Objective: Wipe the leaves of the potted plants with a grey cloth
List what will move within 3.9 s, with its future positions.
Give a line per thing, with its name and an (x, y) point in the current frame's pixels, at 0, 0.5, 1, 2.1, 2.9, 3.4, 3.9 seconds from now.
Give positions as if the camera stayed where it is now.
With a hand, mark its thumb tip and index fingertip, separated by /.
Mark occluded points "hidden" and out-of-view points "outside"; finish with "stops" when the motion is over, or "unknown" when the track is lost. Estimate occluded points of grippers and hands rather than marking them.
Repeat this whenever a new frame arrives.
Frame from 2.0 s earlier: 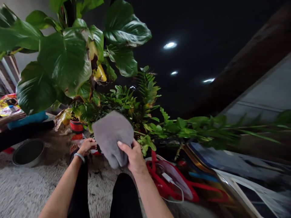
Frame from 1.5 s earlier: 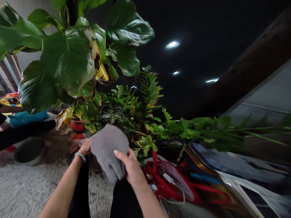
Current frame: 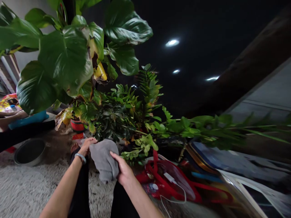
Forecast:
grey cloth: (105, 158) (104, 155) (115, 155) (104, 156) (120, 133) (112, 141) (119, 139)
right hand: (109, 150)/(108, 151) (108, 150)/(108, 150) (118, 151)/(119, 150) (107, 152)/(106, 151) (126, 135)/(123, 133) (118, 139)/(116, 135) (124, 143)/(126, 138)

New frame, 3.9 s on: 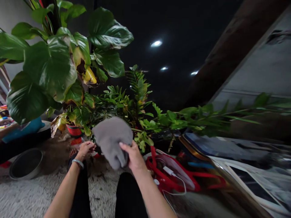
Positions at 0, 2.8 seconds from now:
grey cloth: (113, 140) (102, 112)
left hand: (95, 145)/(94, 147) (103, 116)/(98, 112)
right hand: (118, 143)/(120, 138) (133, 163)/(134, 159)

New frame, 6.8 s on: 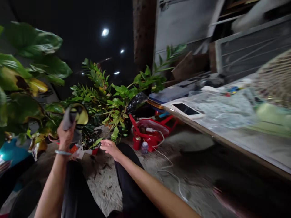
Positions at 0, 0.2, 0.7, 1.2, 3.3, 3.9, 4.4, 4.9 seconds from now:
grey cloth: (75, 117) (90, 145) (84, 131) (78, 124) (63, 124) (80, 119) (96, 129) (88, 121)
left hand: (76, 123)/(72, 122) (87, 140)/(86, 136) (84, 133)/(83, 130) (76, 123)/(73, 121) (71, 130)/(61, 124) (80, 126)/(77, 120) (87, 129)/(92, 119) unknown
right hand: (100, 147)/(100, 142) (99, 140)/(98, 136) (105, 131)/(108, 133) (105, 130)/(104, 130) (107, 134)/(108, 135) (102, 136)/(102, 135) (103, 137)/(103, 136) (103, 137)/(104, 138)

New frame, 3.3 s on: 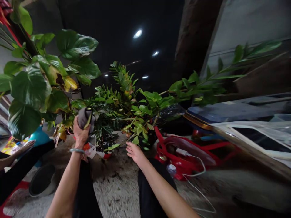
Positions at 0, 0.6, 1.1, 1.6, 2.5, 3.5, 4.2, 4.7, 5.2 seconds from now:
grey cloth: (85, 119) (102, 118) (116, 132) (109, 122) (99, 105) hidden (117, 129) (116, 134) (115, 134)
left hand: (91, 127)/(83, 119) (101, 125)/(98, 118) (107, 129)/(113, 121) unknown
right hand: (126, 141)/(127, 142) (120, 141)/(120, 140) (121, 142)/(121, 142) (121, 143)/(122, 143) (121, 142)/(122, 141) stops

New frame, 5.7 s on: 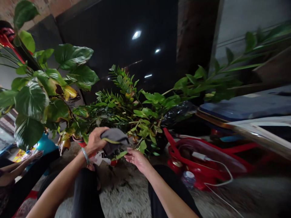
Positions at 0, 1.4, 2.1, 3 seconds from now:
grey cloth: (115, 140) (104, 152) (112, 113) (115, 147)
left hand: (105, 138)/(108, 129) (97, 150)/(98, 146) (107, 123)/(110, 116) (104, 148)/(106, 140)

